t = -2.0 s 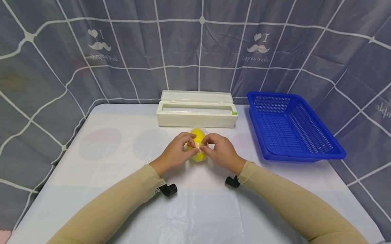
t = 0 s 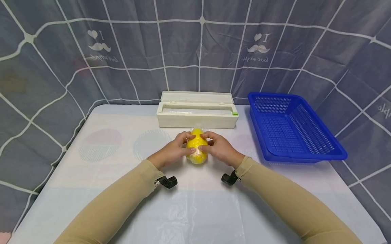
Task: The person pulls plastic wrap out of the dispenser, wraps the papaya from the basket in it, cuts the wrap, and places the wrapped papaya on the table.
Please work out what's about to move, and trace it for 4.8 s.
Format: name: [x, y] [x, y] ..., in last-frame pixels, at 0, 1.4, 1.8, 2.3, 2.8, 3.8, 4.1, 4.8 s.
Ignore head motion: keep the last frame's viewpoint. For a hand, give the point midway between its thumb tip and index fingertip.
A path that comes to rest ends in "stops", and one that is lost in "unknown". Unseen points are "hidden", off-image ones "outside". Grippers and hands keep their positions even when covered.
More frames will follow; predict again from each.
left hand: [193, 143] [193, 147] [193, 146] [193, 152] [192, 155] [194, 143] [195, 142] [190, 159]
right hand: [197, 143] [197, 143] [198, 143] [199, 141] [204, 133] [208, 149] [202, 143] [202, 141]

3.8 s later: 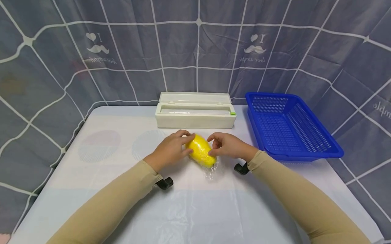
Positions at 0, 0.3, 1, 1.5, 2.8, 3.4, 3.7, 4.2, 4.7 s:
left hand: [192, 143] [193, 142] [188, 159] [189, 171] [190, 157] [192, 157] [195, 157] [194, 153] [194, 149]
right hand: [206, 148] [200, 143] [200, 141] unknown

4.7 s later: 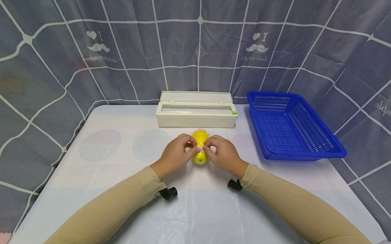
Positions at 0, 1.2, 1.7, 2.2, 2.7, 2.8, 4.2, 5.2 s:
left hand: [195, 148] [193, 141] [195, 141] stops
right hand: [202, 150] [199, 140] [198, 140] [199, 140] [201, 141] [201, 143] [202, 145] [203, 141]

